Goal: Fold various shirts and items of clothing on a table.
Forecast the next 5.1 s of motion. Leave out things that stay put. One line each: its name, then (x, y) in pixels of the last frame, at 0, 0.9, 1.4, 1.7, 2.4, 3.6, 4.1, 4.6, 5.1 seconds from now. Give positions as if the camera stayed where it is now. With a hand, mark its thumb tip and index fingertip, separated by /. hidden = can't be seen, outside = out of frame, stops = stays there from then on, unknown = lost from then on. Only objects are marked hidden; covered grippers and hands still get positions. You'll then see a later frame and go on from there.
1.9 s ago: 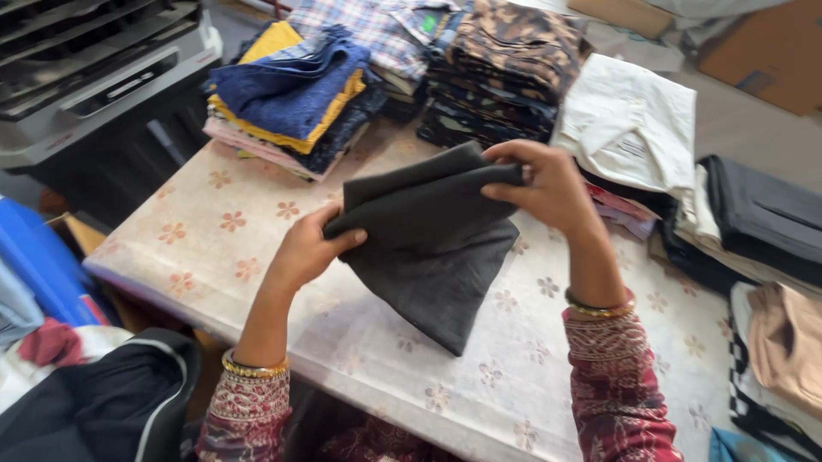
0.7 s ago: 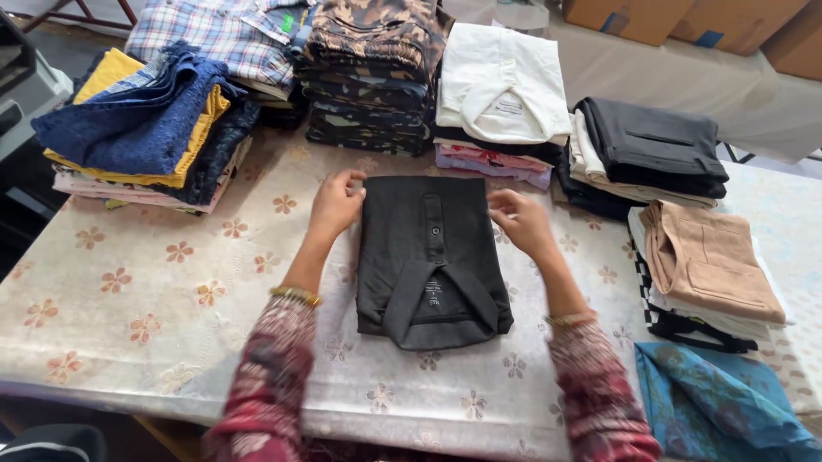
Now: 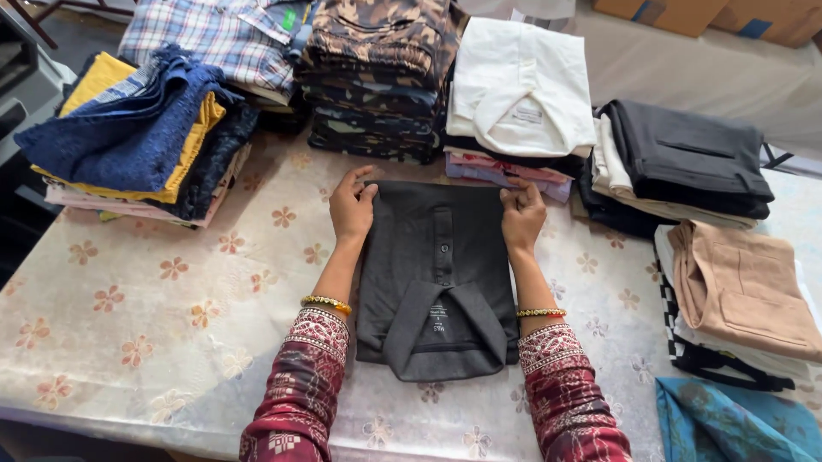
black polo shirt: (438, 275) (441, 282) (442, 286) (446, 290) (446, 291) (444, 283) (444, 290) stops
left hand: (375, 189)/(369, 169) (380, 267)/(375, 225) (379, 317)/(391, 291) (380, 339)/(394, 314) (377, 376)/(402, 324) (385, 328)/(394, 318) (367, 351)/(375, 347) (435, 265)/(442, 252) (432, 253)/(423, 204)
right hand: (503, 191)/(509, 183) (496, 285)/(503, 240) (511, 317)/(509, 277) (514, 338)/(509, 288) (518, 347)/(498, 302) (518, 314)/(512, 295) (516, 346)/(509, 332) (450, 279)/(449, 238) (446, 251)/(455, 208)

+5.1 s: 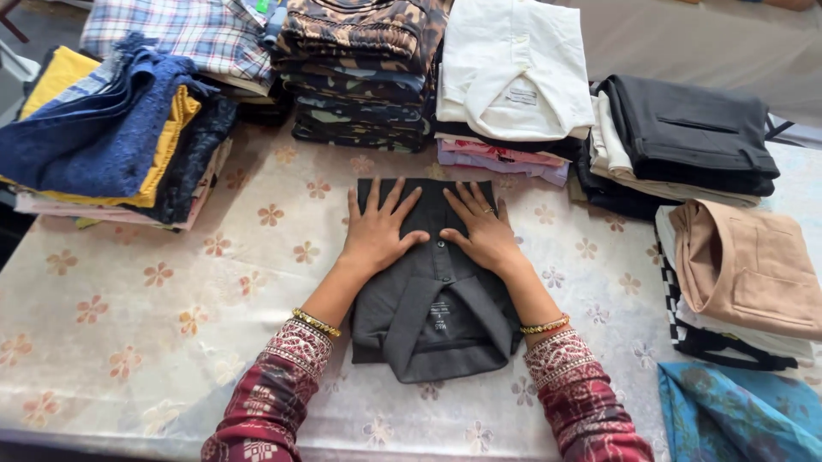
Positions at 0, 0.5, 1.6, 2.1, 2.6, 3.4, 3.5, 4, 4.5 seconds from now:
left hand: (428, 236)/(417, 186) (420, 243)/(409, 195) (350, 322)/(343, 312) (360, 323)/(350, 312) (359, 299)/(355, 287) (455, 298)/(460, 292) (493, 308)/(495, 301) (511, 319)/(506, 292) (474, 306)/(477, 278)
right hand: (443, 234)/(451, 188) (461, 229)/(471, 190) (387, 327)/(379, 316) (395, 319)/(385, 313) (386, 334)/(381, 327) (519, 297)/(522, 274) (520, 309)/(524, 285) (521, 310)/(518, 277) (509, 313)/(512, 300)

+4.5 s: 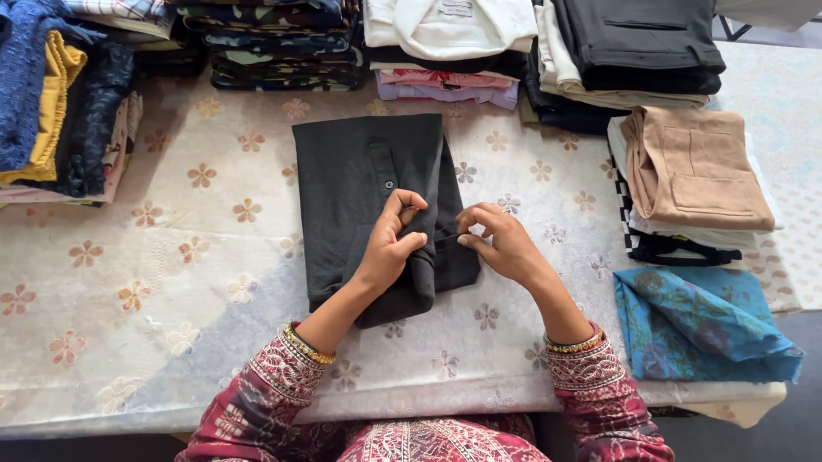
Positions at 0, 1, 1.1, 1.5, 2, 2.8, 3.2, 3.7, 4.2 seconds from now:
left hand: (422, 239)/(422, 210) (427, 242)/(428, 214) (428, 242)/(428, 215) (430, 243)/(430, 215) (395, 231)/(404, 185) (328, 246)/(309, 222) (317, 242)/(310, 220) (300, 113)/(295, 104) (296, 113)/(285, 97)
right hand: (459, 242)/(461, 230) (457, 275)/(437, 214) (461, 284)/(436, 216) (455, 247)/(451, 207) (476, 210)/(477, 188) (462, 242)/(462, 217) (469, 236)/(471, 224) (438, 107)/(441, 121) (442, 106)/(445, 119)

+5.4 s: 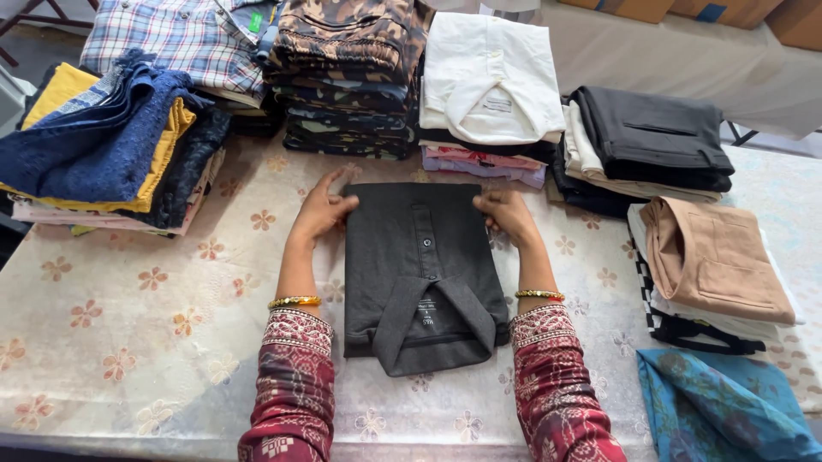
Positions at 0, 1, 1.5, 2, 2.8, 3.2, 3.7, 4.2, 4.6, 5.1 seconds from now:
left hand: (349, 190)/(339, 162) (358, 231)/(355, 193) (353, 248)/(352, 202) (355, 275)/(373, 234) (345, 195)/(342, 174) (353, 194)/(344, 171) (401, 226)/(391, 186) (382, 335)/(390, 289) (376, 389)/(371, 330) (421, 249)/(417, 218)
right hand: (478, 193)/(480, 203) (475, 224)/(476, 226) (486, 237)/(488, 245) (494, 264)/(501, 266) (476, 198)/(479, 211) (473, 194)/(480, 198) (435, 221)/(440, 185) (482, 304)/(471, 274) (498, 342)/(487, 313) (426, 266)/(425, 221)

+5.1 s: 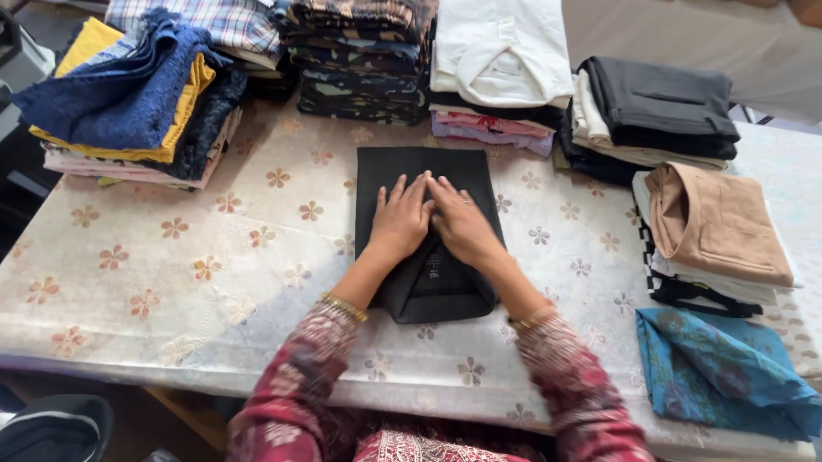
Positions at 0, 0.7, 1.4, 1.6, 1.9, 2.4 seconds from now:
black polo shirt: (429, 231) (429, 231) (433, 235) (431, 234) (433, 238) (449, 268)
left hand: (429, 208)/(426, 179) (399, 284)/(400, 249) (374, 284)/(362, 236) (377, 284)/(364, 241) (378, 277)/(353, 227) (406, 285)/(407, 224)
right hand: (433, 224)/(434, 182) (477, 276)/(475, 246) (491, 277)/(500, 249) (492, 275)/(500, 242) (491, 277)/(497, 227) (513, 300)/(498, 235)

